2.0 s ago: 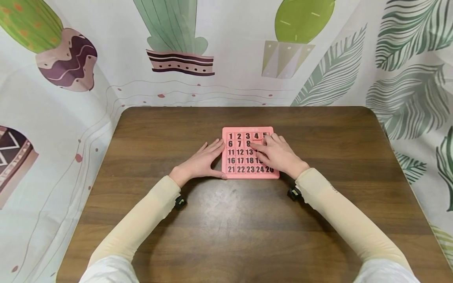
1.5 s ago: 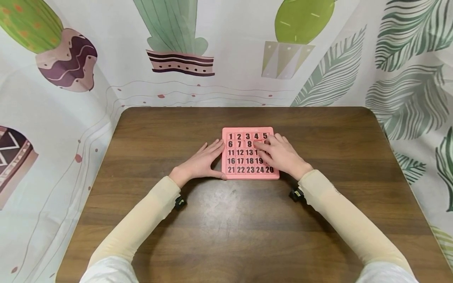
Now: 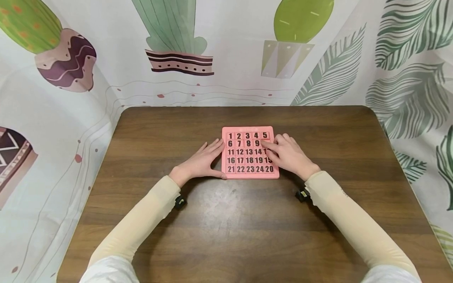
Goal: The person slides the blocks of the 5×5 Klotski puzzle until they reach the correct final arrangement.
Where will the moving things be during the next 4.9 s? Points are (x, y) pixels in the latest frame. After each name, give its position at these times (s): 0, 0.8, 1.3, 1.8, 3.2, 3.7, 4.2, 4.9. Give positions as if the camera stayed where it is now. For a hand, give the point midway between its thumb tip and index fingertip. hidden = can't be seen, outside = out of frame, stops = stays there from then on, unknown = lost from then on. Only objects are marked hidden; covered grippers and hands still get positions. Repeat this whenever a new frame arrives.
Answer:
right hand: (265, 147) (272, 151) (271, 146) (271, 146) (275, 164) (274, 161) (275, 158) (274, 157)

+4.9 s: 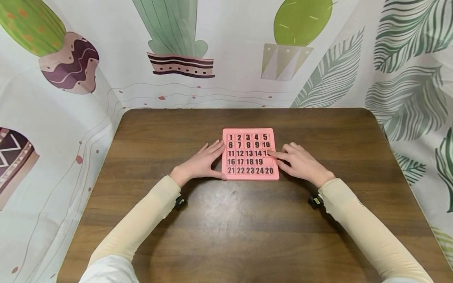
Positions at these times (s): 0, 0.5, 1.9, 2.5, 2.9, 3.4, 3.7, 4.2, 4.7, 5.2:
pink number 20 tile: (269, 171) (269, 171) (269, 170) (269, 168) (269, 167) (268, 165) (268, 164) stops
right hand: (274, 158) (274, 165) (277, 176) (277, 175) (277, 173) (276, 172) (276, 170) (276, 169) stops

